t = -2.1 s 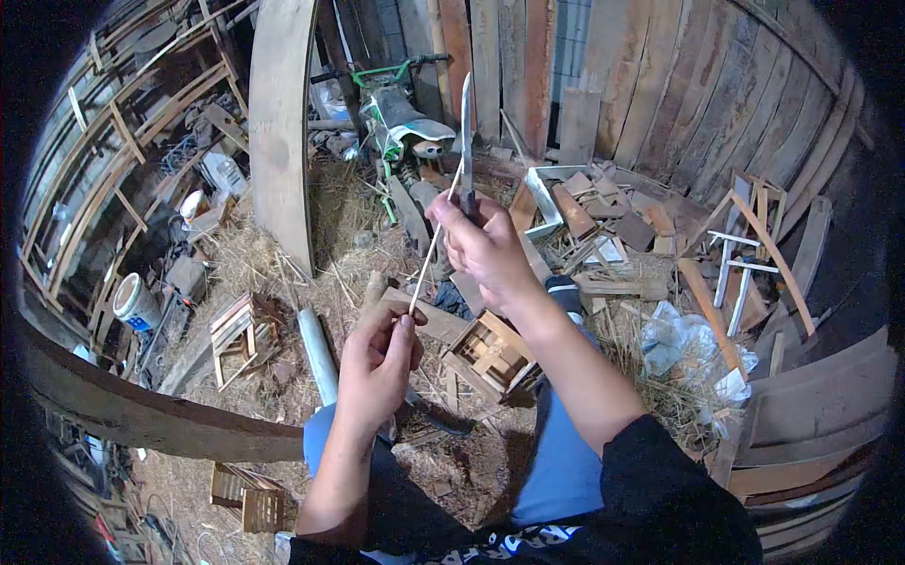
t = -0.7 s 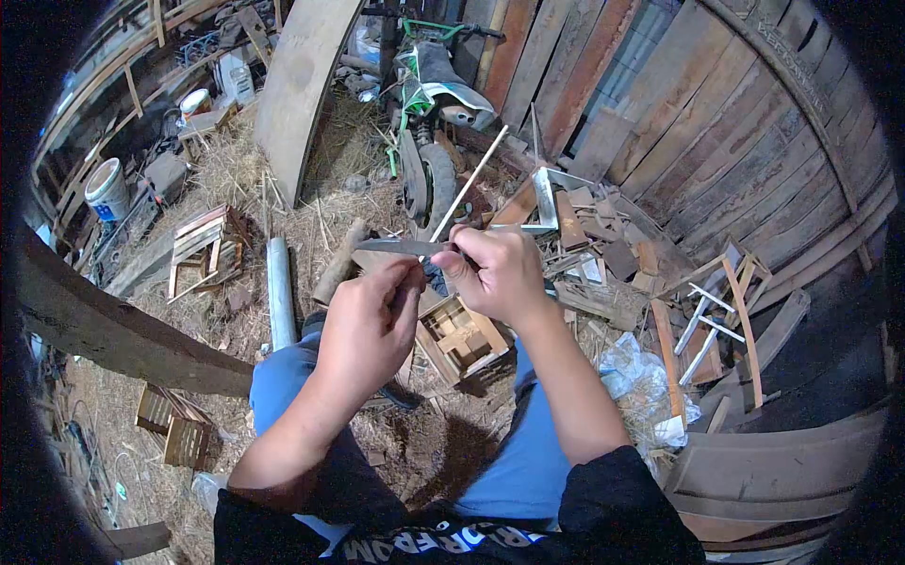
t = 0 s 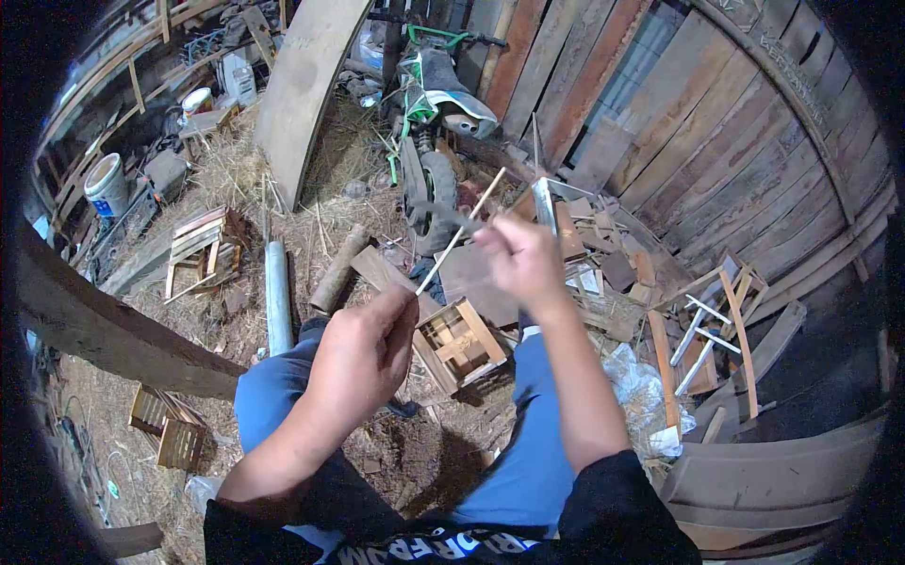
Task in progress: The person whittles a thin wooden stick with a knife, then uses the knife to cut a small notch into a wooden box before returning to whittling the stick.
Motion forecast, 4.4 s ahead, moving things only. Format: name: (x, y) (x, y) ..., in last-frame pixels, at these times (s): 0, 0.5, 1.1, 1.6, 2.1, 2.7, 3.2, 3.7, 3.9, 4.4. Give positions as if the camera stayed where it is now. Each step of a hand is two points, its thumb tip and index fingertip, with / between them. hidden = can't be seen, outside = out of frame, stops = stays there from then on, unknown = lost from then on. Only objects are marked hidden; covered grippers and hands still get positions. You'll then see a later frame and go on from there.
thin wooden stick: (452, 243) (426, 243) (437, 242) (428, 235) (426, 241) (439, 234) (441, 233) (447, 247) (449, 256) (441, 245)
knife with dark handle: (471, 226) (464, 210) (483, 181) (450, 222) (478, 201) (484, 190) (415, 272) (528, 195) (509, 211) (462, 242)
left hand: (406, 316)/(403, 316) (388, 314)/(382, 317) (392, 311)/(386, 317) (392, 303)/(390, 306) (391, 308)/(390, 313) (404, 296)/(408, 311) (402, 301)/(397, 310) (403, 312)/(400, 319) (411, 311)/(408, 317) (401, 309)/(400, 319)
right hand: (467, 232)/(496, 250) (465, 217)/(488, 232) (488, 194)/(499, 217) (450, 226)/(468, 243) (474, 206)/(481, 227) (485, 201)/(485, 216) (424, 283)/(453, 283) (532, 196)/(526, 217) (514, 215)/(507, 226) (463, 246)/(487, 260)

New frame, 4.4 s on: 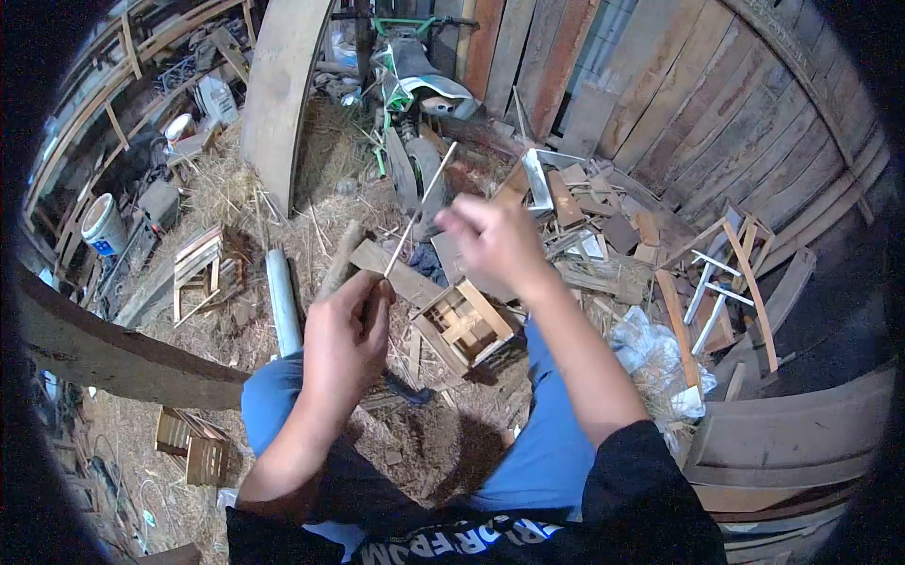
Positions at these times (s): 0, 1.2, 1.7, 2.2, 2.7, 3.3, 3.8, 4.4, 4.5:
thin wooden stick: (413, 223) (401, 236) (386, 227) (390, 235) (396, 243) (413, 238) (444, 233) (469, 220) (471, 217)
knife with dark handle: (437, 218) (422, 233) (403, 242) (408, 242) (438, 206) (494, 166) (505, 163) (539, 159) (542, 159)
left hand: (381, 292)/(382, 302) (376, 294)/(373, 303) (364, 287)/(361, 297) (366, 295)/(366, 303) (370, 304)/(372, 316) (380, 304)/(390, 316) (407, 303)/(418, 311) (426, 299)/(423, 298) (427, 299)/(425, 298)
right hand: (438, 221)/(465, 232) (422, 241)/(455, 249) (410, 248)/(443, 253) (410, 242)/(447, 248) (436, 210)/(470, 227) (484, 183)/(480, 217) (461, 194)/(461, 201) (496, 180)/(480, 187) (497, 179)/(479, 185)

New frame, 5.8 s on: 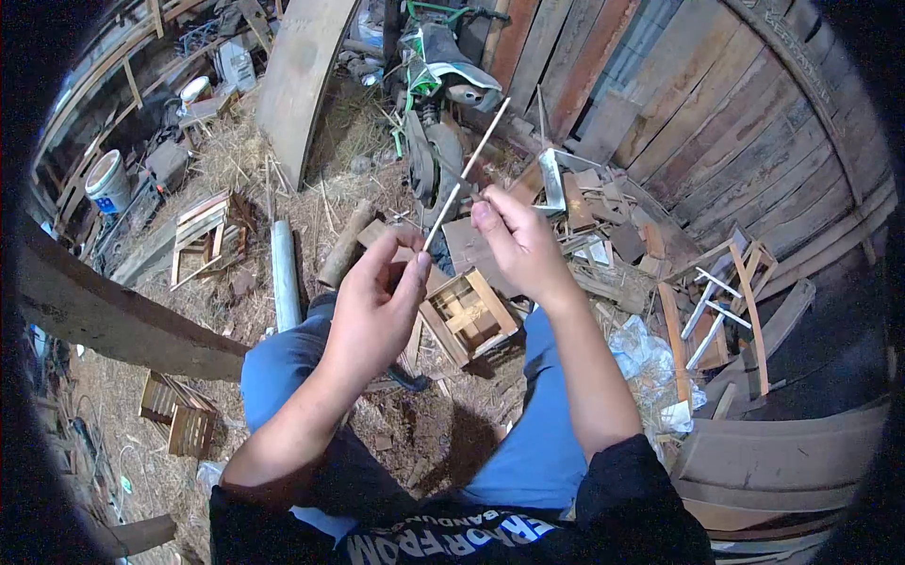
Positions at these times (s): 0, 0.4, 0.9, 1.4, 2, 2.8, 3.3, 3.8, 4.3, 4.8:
thin wooden stick: (460, 185) (444, 205) (453, 269) (498, 279) (486, 278) (486, 285) (480, 308) (481, 293) (513, 235) (506, 171)
knife with dark handle: (472, 189) (440, 228) (450, 288) (493, 297) (490, 292) (486, 290) (488, 290) (485, 304) (517, 234) (522, 189)
left hand: (425, 257)/(424, 255) (419, 262)/(423, 257) (443, 298)/(443, 305) (487, 310)/(488, 318) (474, 296)/(470, 304) (476, 315)/(473, 313) (469, 332)/(467, 337) (474, 315)/(470, 323) (502, 250)/(493, 255) (453, 205)/(445, 212)
right hand: (473, 208)/(480, 220) (454, 237)/(468, 245) (456, 298)/(468, 301) (497, 302)/(505, 307) (491, 294)/(501, 302) (488, 295)/(500, 306) (489, 291)/(501, 305) (488, 305)/(500, 311) (523, 244)/(532, 249) (526, 196)/(520, 205)

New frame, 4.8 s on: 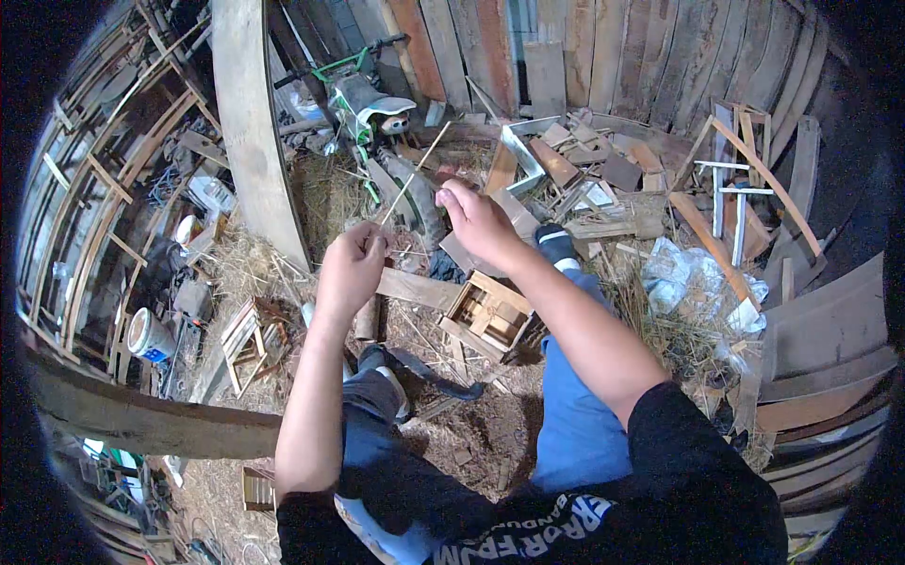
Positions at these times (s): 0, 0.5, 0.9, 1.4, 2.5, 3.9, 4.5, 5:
thin wooden stick: (407, 184) (386, 187) (371, 198) (378, 208) (380, 209) (297, 219) (403, 263) (406, 221)
knife with dark handle: (438, 188) (408, 169) (386, 189) (400, 183) (389, 214) (401, 216) (477, 206) (474, 155)
left hand: (376, 234)/(379, 242) (347, 237)/(346, 239) (339, 246)/(340, 248) (350, 253)/(346, 251) (353, 250)/(350, 253) (317, 224)/(325, 218) (313, 288)/(319, 279) (361, 302)/(364, 299)
right hand: (441, 192)/(447, 201) (418, 183)/(421, 194) (401, 199)/(407, 215) (410, 194)/(414, 214) (409, 224)/(413, 238) (384, 259)/(399, 244) (475, 251)/(486, 233) (471, 174)/(476, 169)

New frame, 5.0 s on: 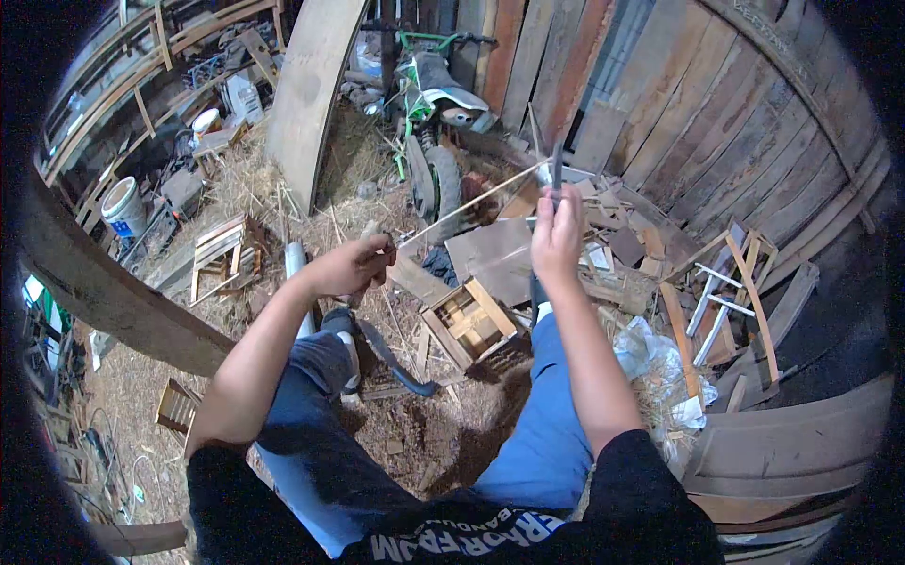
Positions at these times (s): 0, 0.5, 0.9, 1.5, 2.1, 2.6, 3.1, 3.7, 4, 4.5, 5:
thin wooden stick: (464, 208) (494, 129) (487, 144) (490, 150) (494, 165) (487, 185) (476, 209) (470, 203) (478, 188) (466, 174) (455, 175)
knife with dark handle: (556, 181) (462, 181) (475, 182) (463, 193) (464, 204) (490, 205) (507, 204) (520, 191) (482, 195) (456, 206) (456, 204)
left hand: (389, 262)/(391, 260) (440, 197)/(445, 207) (433, 205)/(437, 221) (437, 212)/(436, 218) (440, 224)/(438, 228) (432, 236)/(429, 241) (409, 259)/(405, 266) (404, 258)/(403, 276) (420, 243)/(422, 258) (409, 239)/(414, 249) (397, 245)/(399, 246)
right hand: (548, 195)/(549, 193) (464, 191)/(466, 185) (483, 197)/(485, 198) (465, 202)/(480, 214) (467, 211)/(484, 221) (487, 213)/(499, 219) (516, 208)/(521, 221) (522, 196)/(521, 211) (483, 204)/(493, 216) (459, 211)/(476, 225) (456, 218)/(473, 226)

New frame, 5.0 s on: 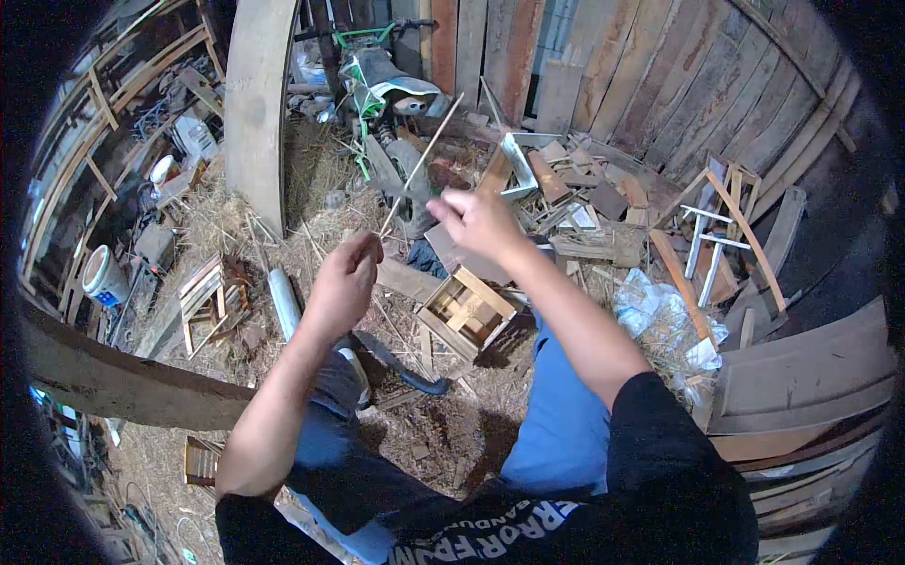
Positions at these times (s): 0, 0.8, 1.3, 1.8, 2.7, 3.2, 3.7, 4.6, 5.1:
thin wooden stick: (417, 169) (431, 200) (435, 188) (422, 186) (436, 213) (440, 215) (424, 203) (443, 231) (429, 205)
knife with dark handle: (424, 199) (505, 173) (442, 204) (413, 232) (447, 211) (457, 208) (425, 235) (446, 237) (493, 182)
left hand: (371, 257)/(375, 257) (378, 280)/(383, 289) (384, 257)/(390, 271) (377, 264)/(378, 275) (383, 281)/(390, 292) (385, 278)/(390, 295) (381, 273)/(389, 289) (381, 296)/(385, 311) (376, 282)/(387, 294)
right hand: (428, 214)/(447, 217) (508, 177)/(508, 187) (446, 207)/(456, 217) (416, 237)/(437, 243) (443, 228)/(463, 236) (461, 215)/(476, 229) (429, 244)/(450, 252) (452, 244)/(469, 247) (499, 185)/(501, 206)

